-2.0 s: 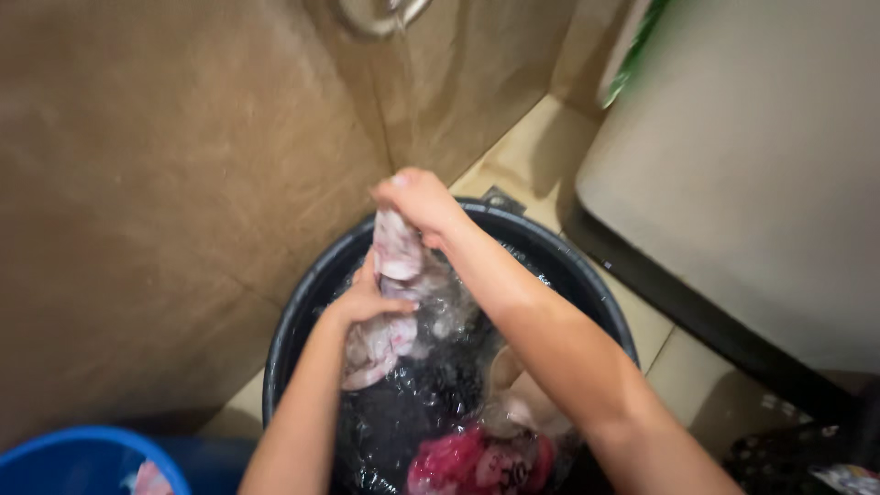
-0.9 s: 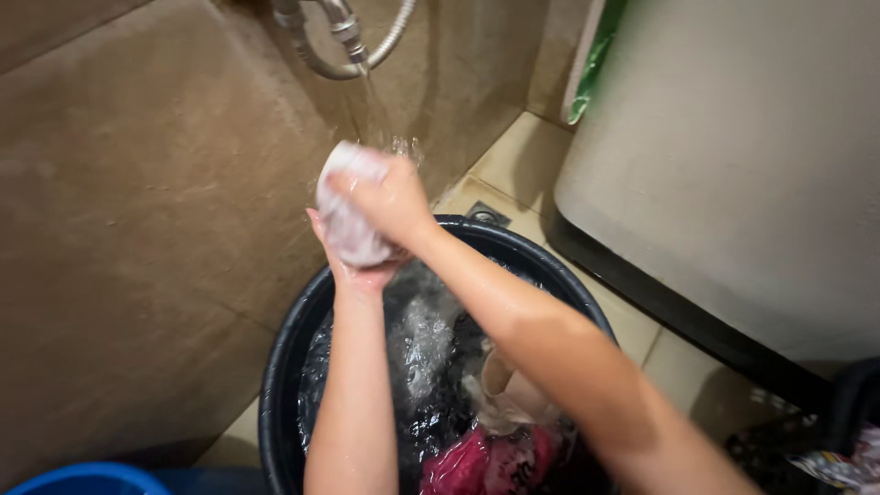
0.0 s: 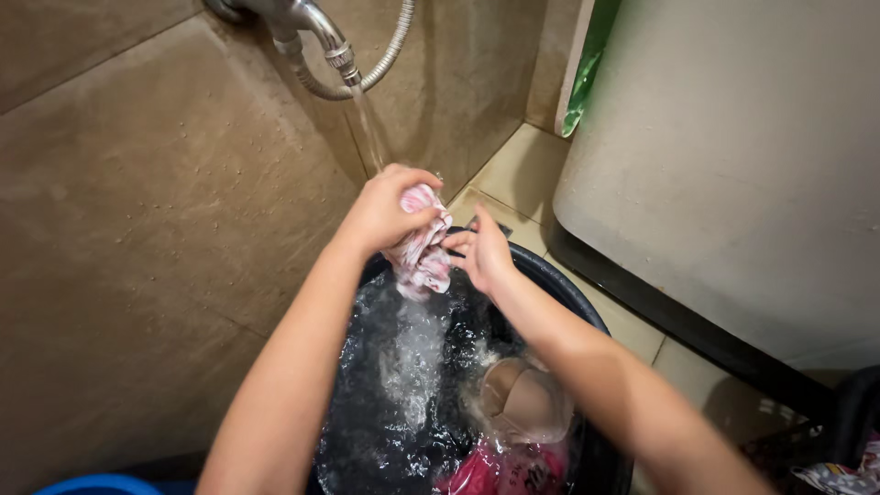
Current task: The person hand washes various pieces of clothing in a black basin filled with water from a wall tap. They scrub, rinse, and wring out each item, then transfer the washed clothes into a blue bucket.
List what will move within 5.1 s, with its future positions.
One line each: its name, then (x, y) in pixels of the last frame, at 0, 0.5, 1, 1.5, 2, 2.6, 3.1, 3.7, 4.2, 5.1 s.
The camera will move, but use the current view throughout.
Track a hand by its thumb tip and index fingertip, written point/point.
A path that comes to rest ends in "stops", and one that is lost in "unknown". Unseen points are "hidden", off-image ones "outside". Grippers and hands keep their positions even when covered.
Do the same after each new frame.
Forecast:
white and pink patterned garment: (422, 241) (386, 216) (335, 256) (401, 322) outside stops
small grey garment: hidden hidden hidden hidden hidden (423, 380) (401, 371) (430, 374) (421, 240) (417, 286)
left hand: (435, 212)/(435, 185) (367, 210)/(356, 187) (355, 192)/(373, 195) (471, 238)/(477, 254) (585, 331)/(590, 311) (430, 413)/(402, 378) (372, 362)/(395, 365) (406, 375)/(383, 367) (427, 249)/(406, 233) (417, 237)/(431, 250)
right hand: (471, 208)/(455, 220) (424, 166)/(401, 173) (333, 251)/(326, 244) (429, 354)/(422, 344) outside/(870, 319) (409, 371)/(397, 328) (378, 375)/(383, 367) (438, 330)/(453, 331) (454, 201)/(442, 216) (385, 392)/(394, 376)

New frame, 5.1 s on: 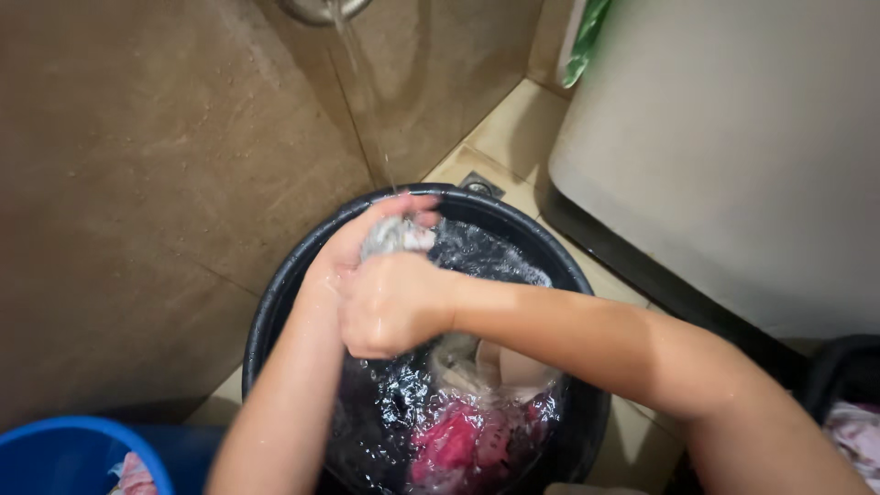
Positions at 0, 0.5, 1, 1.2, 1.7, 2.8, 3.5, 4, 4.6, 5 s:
small grey garment: (396, 239) (427, 295) (429, 305) (405, 278) (407, 178) hidden hidden hidden hidden hidden
cream garment: (457, 364) (457, 364) (457, 364) (457, 364) (457, 364) (457, 364) (360, 305) (380, 290) (398, 309) (383, 323)
left hand: (400, 188)/(413, 203) (460, 265)/(484, 261) (442, 248)/(438, 230) (405, 201)/(391, 186) (361, 123)/(403, 132) (444, 387)/(457, 352) (372, 338)/(348, 304) (346, 288)/(370, 291) (349, 297)/(360, 305) (337, 298)/(354, 304)
right hand: (358, 344)/(369, 329) (403, 417)/(424, 382) (429, 407)/(409, 393) (457, 311)/(463, 285) (408, 164)/(401, 144) (779, 459)/(737, 387) (387, 347)/(386, 318) (367, 297)/(387, 278) (403, 278)/(397, 267) (384, 251)/(393, 254)

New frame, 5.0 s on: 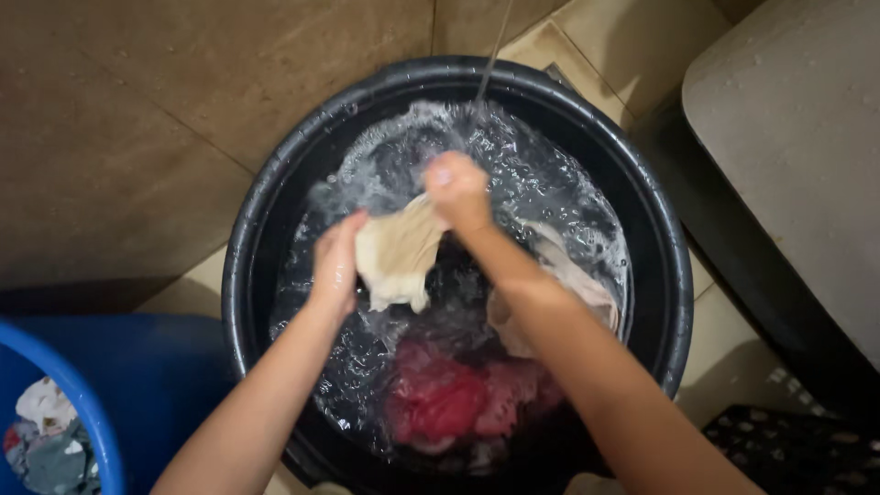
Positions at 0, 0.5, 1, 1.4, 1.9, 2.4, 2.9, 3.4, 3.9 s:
cream garment: (399, 252) (403, 267) (423, 260) (585, 45) (545, 11) hidden (650, 364) (411, 267) (528, 186)
left hand: (356, 217)/(374, 226) (382, 217)/(395, 216) (422, 290)/(390, 253) (484, 114)/(488, 83) outside outside (603, 208)/(558, 231) (384, 228)/(367, 231) (498, 157)/(504, 116)
right hand: (431, 169)/(441, 175) (393, 187)/(398, 189) (464, 201)/(480, 195) outside outside (499, 200)/(511, 126) (434, 374)/(475, 348) (443, 257)/(445, 235) (514, 129)/(444, 140)

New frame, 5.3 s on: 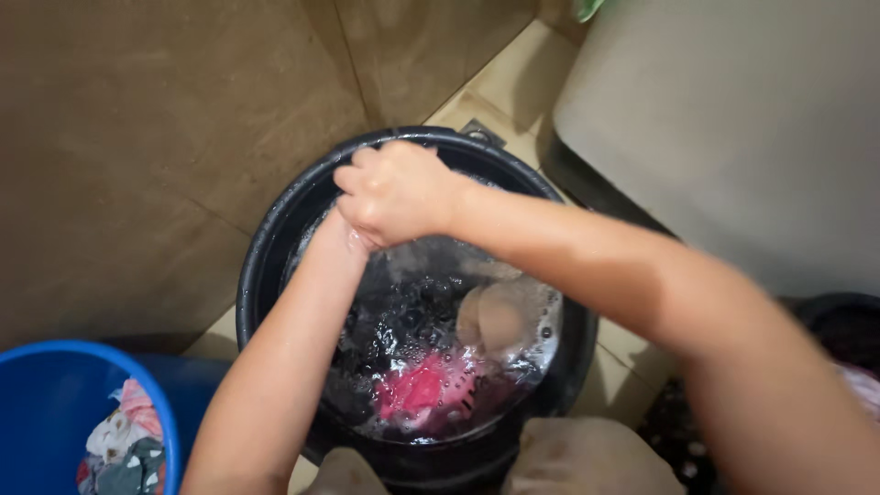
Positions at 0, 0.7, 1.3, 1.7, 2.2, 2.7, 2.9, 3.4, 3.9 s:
black garment: hidden (340, 323) (365, 255) (390, 244) (399, 261) (384, 202) (400, 128) (434, 133) (399, 109)
left hand: (407, 165)/(421, 156) (345, 356)/(327, 303) (322, 251)/(320, 199) (360, 234)/(379, 241) (403, 282)/(380, 261) (393, 225)/(377, 197) (385, 154)/(368, 100) (407, 144)/(412, 93) (405, 86)/(383, 58)
right hand: (372, 228)/(374, 201) (712, 356)/(705, 289) (440, 257)/(445, 244) (374, 247)/(386, 235) (413, 238)/(432, 217) (409, 198)/(406, 181) (440, 128)/(435, 136) (488, 103)/(421, 103) (428, 90)/(387, 97)

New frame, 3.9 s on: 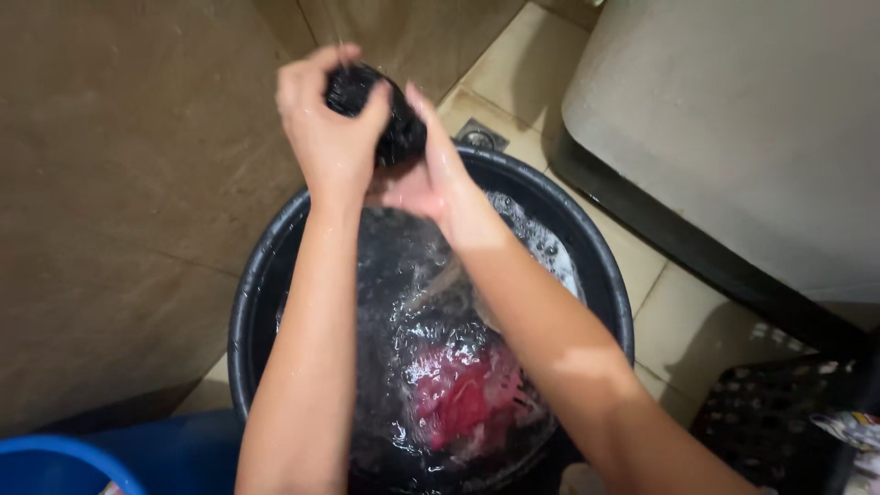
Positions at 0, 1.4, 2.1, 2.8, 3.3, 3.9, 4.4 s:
black garment: (375, 113) (378, 259) (658, 251) hidden hidden hidden hidden
bright pink printed garment: (465, 396) (465, 396) (465, 396) (462, 395) (376, 286) (359, 292) (367, 292)
left hand: (379, 84)/(346, 50) (418, 218)/(441, 174) (468, 247)/(463, 244) (437, 390)/(434, 373) (349, 288)/(321, 277) (325, 285)/(353, 272) (336, 307)/(315, 299)
right hand: (409, 84)/(359, 97) (392, 377)/(401, 364) (563, 350)/(563, 341) (507, 346)/(513, 339) (384, 294)/(392, 270) (294, 310)/(311, 300) (401, 248)/(415, 225)

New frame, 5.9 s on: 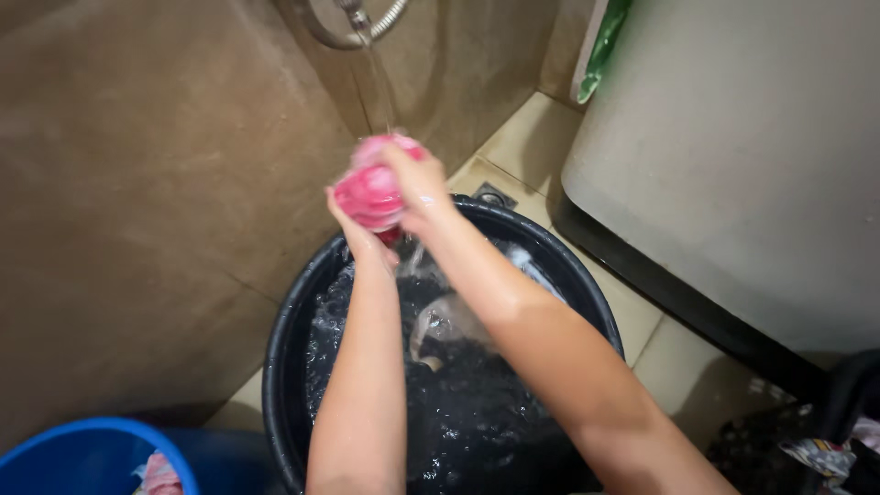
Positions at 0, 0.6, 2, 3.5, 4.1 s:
bright pink printed garment: (375, 188) (420, 177) hidden hidden hidden
beige bra: (451, 323) (451, 323) (451, 323) (436, 335) (402, 207)
left hand: (332, 189)/(361, 178) (404, 138)/(404, 139) (369, 152)/(365, 152) (426, 342)/(408, 314) (366, 244)/(395, 242)
right hand: (388, 156)/(386, 149) (435, 137)/(422, 143) (338, 184)/(359, 182) (454, 354)/(442, 343) (418, 199)/(408, 178)

